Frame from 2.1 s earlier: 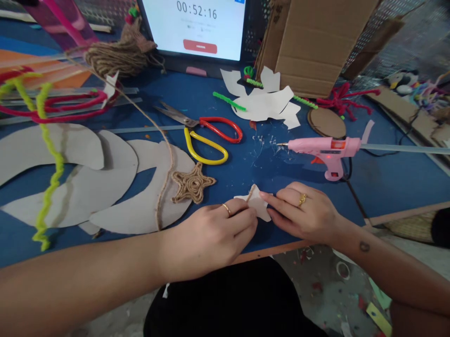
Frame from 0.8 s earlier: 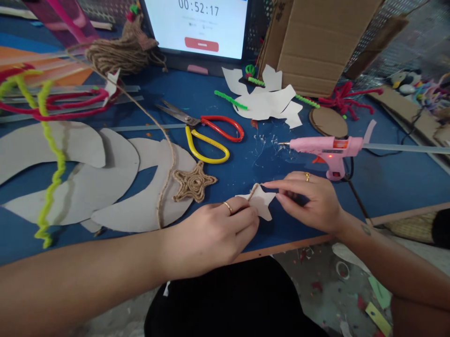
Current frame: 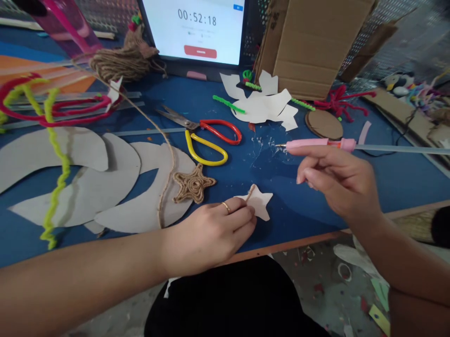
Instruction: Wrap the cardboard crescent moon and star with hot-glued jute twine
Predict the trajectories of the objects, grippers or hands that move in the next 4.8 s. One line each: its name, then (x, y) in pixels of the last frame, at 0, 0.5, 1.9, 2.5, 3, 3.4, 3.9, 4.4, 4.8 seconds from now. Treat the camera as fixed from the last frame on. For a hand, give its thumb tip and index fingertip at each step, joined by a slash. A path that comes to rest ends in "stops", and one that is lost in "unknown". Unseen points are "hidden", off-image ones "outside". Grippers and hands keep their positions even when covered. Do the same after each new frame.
jute twine strand: (250, 193) (253, 192) (235, 241) (235, 241) (235, 241) (235, 241) (245, 227) (237, 222) (237, 222)
left hand: (247, 228)/(257, 221) (255, 233)/(259, 229) (249, 198)/(256, 203) (247, 195)/(254, 202) (245, 191)/(251, 198) (246, 192)/(250, 195) (249, 226)/(233, 217) (222, 233)/(215, 239) (221, 226)/(221, 232)
right hand: (303, 169)/(289, 151) (365, 208)/(354, 211) (349, 257)/(356, 261) (313, 236)/(311, 231) (294, 240)/(293, 235) (297, 243)/(299, 237) (308, 262)/(315, 274) (324, 172)/(324, 158) (320, 164)/(313, 162)

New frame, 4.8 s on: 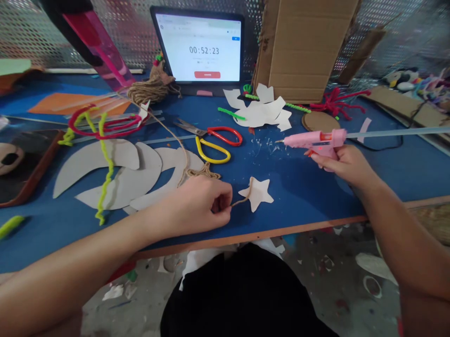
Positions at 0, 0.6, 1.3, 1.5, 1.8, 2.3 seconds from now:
pink hot glue gun: (318, 142) (326, 179) (307, 164) (314, 165) (334, 165) (335, 162)
jute twine strand: (236, 203) (241, 197) (244, 197) (246, 201) (183, 187) (256, 187)
left hand: (224, 209)/(224, 214) (237, 191)/(240, 187) (235, 212)/(237, 209) (238, 209)/(240, 211) (256, 207)/(259, 208) (250, 187)/(252, 189)
right hand: (312, 157)/(308, 157) (317, 198)/(306, 196) (309, 182)/(298, 184) (312, 182)/(303, 188) (321, 181)/(307, 184) (318, 179)/(306, 183)

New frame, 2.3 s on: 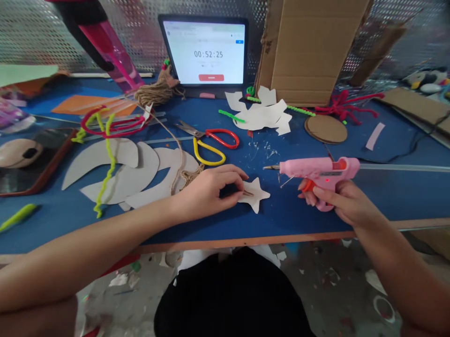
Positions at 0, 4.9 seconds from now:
jute twine strand: (243, 193) (234, 185)
left hand: (239, 192)/(241, 194) (232, 178)/(238, 181)

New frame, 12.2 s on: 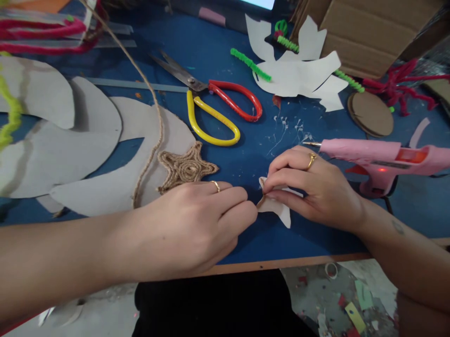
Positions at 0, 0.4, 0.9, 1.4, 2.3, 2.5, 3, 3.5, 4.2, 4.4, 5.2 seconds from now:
left hand: (240, 221)/(245, 222) (252, 224)/(254, 215) (245, 225)/(263, 213) (244, 225)/(264, 214) (240, 227)/(261, 215) (244, 226)/(262, 214) (239, 229)/(259, 214) (244, 227)/(257, 214) (240, 227)/(251, 217) (249, 230)/(254, 218) (248, 226)/(246, 216)
right hand: (268, 190)/(264, 192) (268, 190)/(264, 192) (265, 197)/(264, 194) (265, 197)/(265, 194) (264, 200)/(266, 194) (265, 201)/(269, 192) (272, 188)/(269, 187) (264, 198)/(268, 191) (258, 203)/(267, 193) (263, 199)/(269, 193) (284, 187)/(275, 177)

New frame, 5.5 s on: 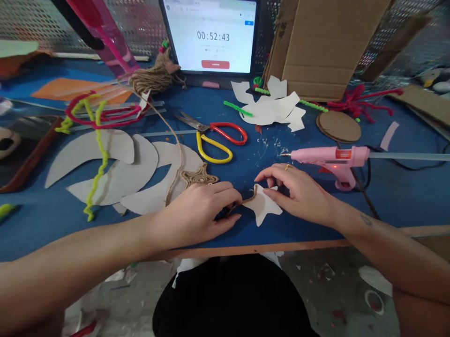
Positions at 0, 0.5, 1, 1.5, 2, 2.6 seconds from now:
small white cardboard star: (262, 204) (261, 213) (262, 217) (264, 231) (270, 210) (264, 207)
jute twine strand: (245, 200) (244, 200) (241, 198) (240, 202) (238, 182) (240, 186)
left hand: (236, 210)/(240, 206) (236, 209)/(238, 204) (234, 205)/(240, 199) (232, 206)/(234, 201) (232, 193)/(237, 179) (230, 193)/(229, 195)
right hand: (263, 190)/(257, 182) (271, 200)/(260, 186) (268, 203)/(268, 198) (272, 220)/(282, 219) (280, 202)/(289, 198) (274, 198)/(279, 196)

